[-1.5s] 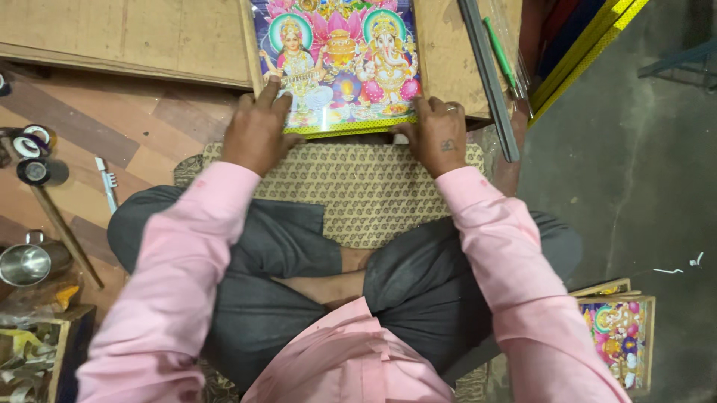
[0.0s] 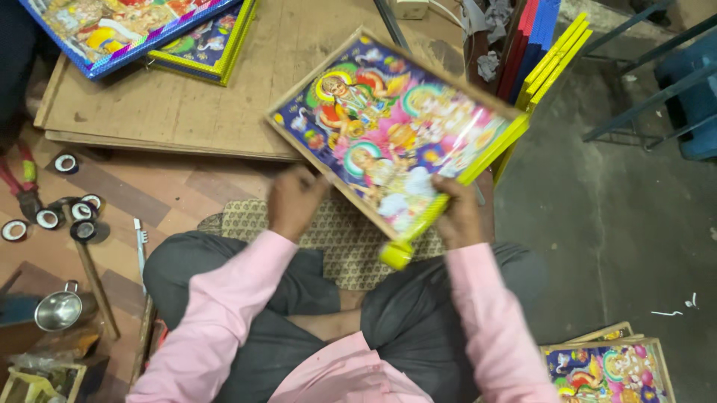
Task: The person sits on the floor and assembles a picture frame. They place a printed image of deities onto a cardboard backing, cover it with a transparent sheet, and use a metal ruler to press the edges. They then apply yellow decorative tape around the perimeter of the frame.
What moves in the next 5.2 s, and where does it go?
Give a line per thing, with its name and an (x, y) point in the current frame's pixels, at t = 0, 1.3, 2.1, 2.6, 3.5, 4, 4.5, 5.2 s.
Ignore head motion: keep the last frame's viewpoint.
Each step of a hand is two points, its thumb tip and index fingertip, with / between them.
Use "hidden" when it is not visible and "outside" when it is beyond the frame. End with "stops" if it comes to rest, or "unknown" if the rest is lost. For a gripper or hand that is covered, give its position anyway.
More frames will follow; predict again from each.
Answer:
wooden picture frame with deity print: (392, 137) (390, 184) (383, 197) (378, 198) (383, 196) (370, 201) (370, 191) (366, 179)
roll of yellow dotted tape: (394, 255) hidden (543, 178) (539, 173) (520, 176) (503, 175) (521, 173) (535, 156)
left hand: (327, 174)/(315, 183) (403, 165)/(381, 137) (383, 141)/(360, 146) (394, 185)/(405, 155) (371, 189)/(398, 145) (519, 192)/(529, 171) (489, 182)/(476, 172) (271, 138)/(256, 120)
right hand: (435, 180)/(435, 157) (408, 194)/(392, 158) (429, 185)/(429, 167) (423, 174)/(421, 150) (568, 159)/(538, 138) (550, 162)/(523, 150) (530, 159)/(529, 142) (420, 163)/(443, 121)

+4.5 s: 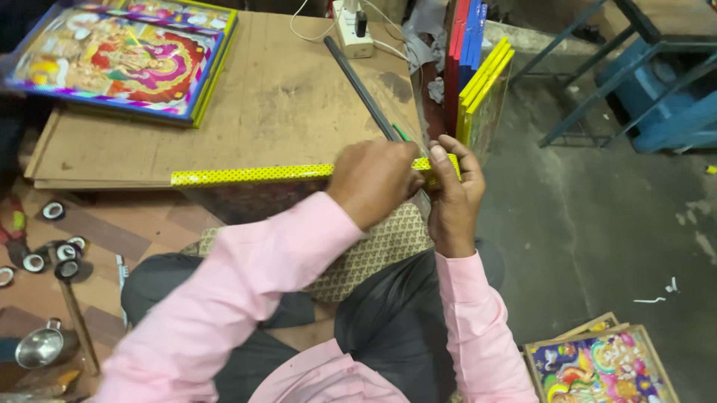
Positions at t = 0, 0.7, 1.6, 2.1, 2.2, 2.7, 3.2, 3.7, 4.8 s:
wooden picture frame with deity print: (314, 196) (298, 180) (283, 146) (297, 171) (296, 169) (290, 166) stops
roll of yellow dotted tape: (448, 169) (431, 145) (425, 170) (388, 231) (388, 230) (379, 225) (379, 223) (375, 224) (187, 236)
left hand: (411, 175)/(399, 168) (215, 154)/(201, 141) (216, 204)/(220, 201) (223, 193)/(217, 197) (223, 193)/(206, 198) (226, 214)/(202, 193) (219, 225)/(215, 209) (323, 244)/(318, 223) (212, 238)/(184, 236)
right hand: (442, 153)/(444, 140) (343, 162)/(352, 125) (368, 72)/(360, 72) (383, 198)/(378, 199) stops

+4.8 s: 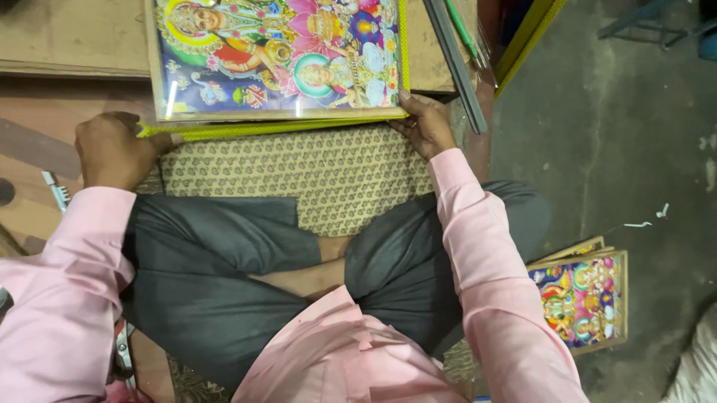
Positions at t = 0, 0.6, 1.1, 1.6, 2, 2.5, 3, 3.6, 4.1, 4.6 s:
wooden picture frame with deity print: (280, 34) (292, 46) (292, 44) (294, 46) (292, 48) (291, 50) (283, 41) (284, 35) (287, 34) (306, 36)
roll of yellow dotted tape: (139, 134) (146, 133) (144, 130) (145, 131) (141, 132) (145, 141) (152, 140) (161, 134) (166, 137) (192, 156)
left hand: (175, 140)/(134, 135) (180, 137)/(159, 110) (171, 122)/(164, 111) (170, 121)/(161, 112) (170, 122)/(161, 113) (168, 122)/(159, 114) (172, 116)/(165, 109) (172, 113)/(170, 106) (180, 115)/(175, 106) (204, 139)/(198, 131)
right hand: (404, 93)/(397, 96) (412, 120)/(416, 105) (411, 113)/(415, 108) (412, 112)/(415, 109) (410, 114)/(413, 108) (414, 109)/(417, 98) (361, 131)/(403, 94) (202, 153)/(179, 101) (324, 110)/(308, 109) (324, 96)/(329, 85)

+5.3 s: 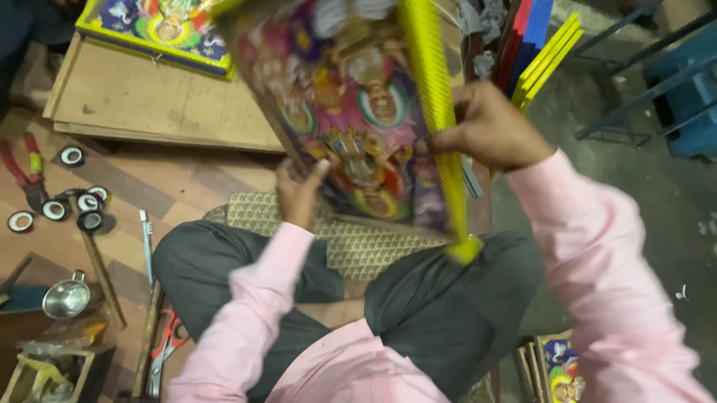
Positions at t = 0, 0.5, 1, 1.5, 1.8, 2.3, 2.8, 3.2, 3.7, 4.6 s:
wooden picture frame with deity print: (347, 106) (352, 188) (354, 195) (364, 195) (362, 195) (365, 195) (363, 198) (360, 196) (363, 197) (353, 194)
roll of yellow dotted tape: (464, 249) (480, 235) (497, 220) (517, 205) (515, 207) (514, 206) (510, 209) stops
left hand: (326, 161)/(304, 151) (374, 232)/(366, 218) (362, 164)/(357, 163) (360, 156)/(351, 156) (361, 160)/(347, 160) (354, 153)/(347, 159) (235, 105)/(233, 119) (242, 138)/(242, 136) (245, 133)/(242, 140) (256, 134)/(247, 142)
right hand: (427, 146)/(422, 130) (378, 182)/(374, 167) (382, 189)/(372, 171) (417, 171)/(425, 172) (417, 171)/(425, 174) (381, 200)/(368, 180) (372, 190)/(365, 173) (369, 190)/(365, 174) (357, 195)/(360, 174) (283, 142)/(304, 151)

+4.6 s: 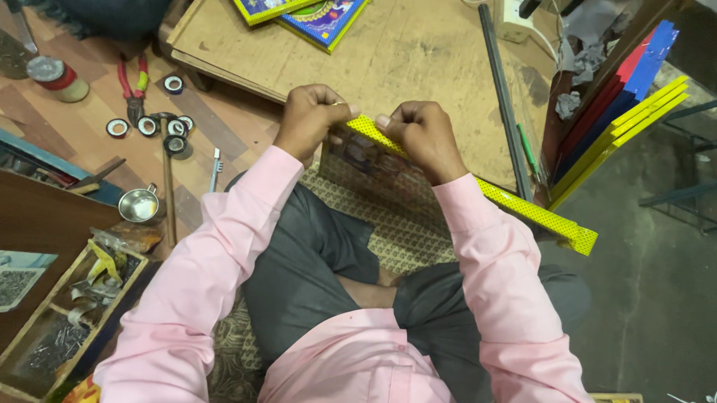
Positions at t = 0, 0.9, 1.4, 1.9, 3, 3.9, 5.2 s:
wooden picture frame with deity print: (426, 188) (431, 199) (443, 189) (428, 182) (412, 187) (420, 184) (443, 195)
roll of yellow dotted tape: (583, 240) (579, 243) (592, 242) (577, 238) (555, 251) (552, 246) (554, 241)
left hand: (354, 107)/(344, 112) (334, 105)/(325, 95) (379, 155)/(390, 125) (462, 210)/(487, 177) (512, 208)/(491, 201) (527, 235)/(537, 228) (388, 149)/(393, 133)
right hand: (378, 121)/(392, 134) (374, 152)/(379, 136) (384, 162)/(400, 120) (553, 227)/(550, 226) (545, 224)/(544, 231) (577, 242)/(556, 229) (572, 230)/(573, 221)

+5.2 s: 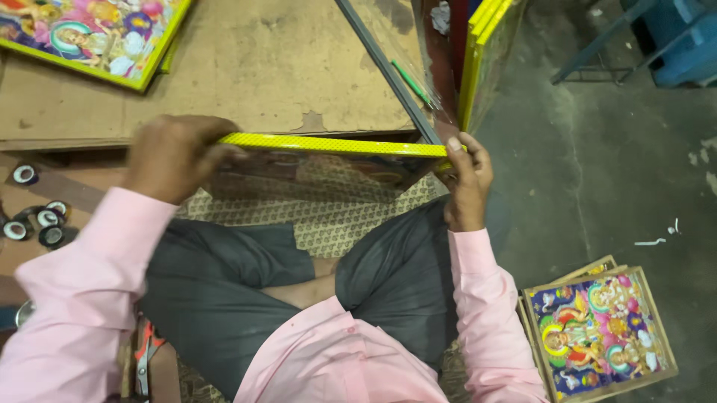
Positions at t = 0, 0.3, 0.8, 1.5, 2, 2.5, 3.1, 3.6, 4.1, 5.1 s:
wooden picture frame with deity print: (319, 168) (290, 162) (296, 132) (304, 107) (289, 94) (289, 95) (289, 102) stops
roll of yellow dotted tape: (450, 162) (450, 143) (473, 124) (385, 196) (361, 182) (357, 177) (227, 197) (214, 195) (215, 190) (227, 198)
left hand: (235, 149)/(233, 130) (176, 139)/(158, 119) (272, 197)/(258, 190) (252, 159)/(257, 159) (237, 146)/(239, 153) (361, 203)/(357, 179) (244, 204)/(229, 201) (227, 196)/(220, 182) (229, 185)/(224, 181) (240, 186)/(237, 187)
right hand: (456, 145)/(462, 134) (429, 132)/(441, 112) (370, 113)/(378, 96) (371, 126)/(359, 127) (367, 142)/(355, 147) (366, 145)/(356, 149) (363, 148)/(355, 151) (377, 175)/(374, 158) (375, 167)/(375, 162) (379, 147)/(382, 142)

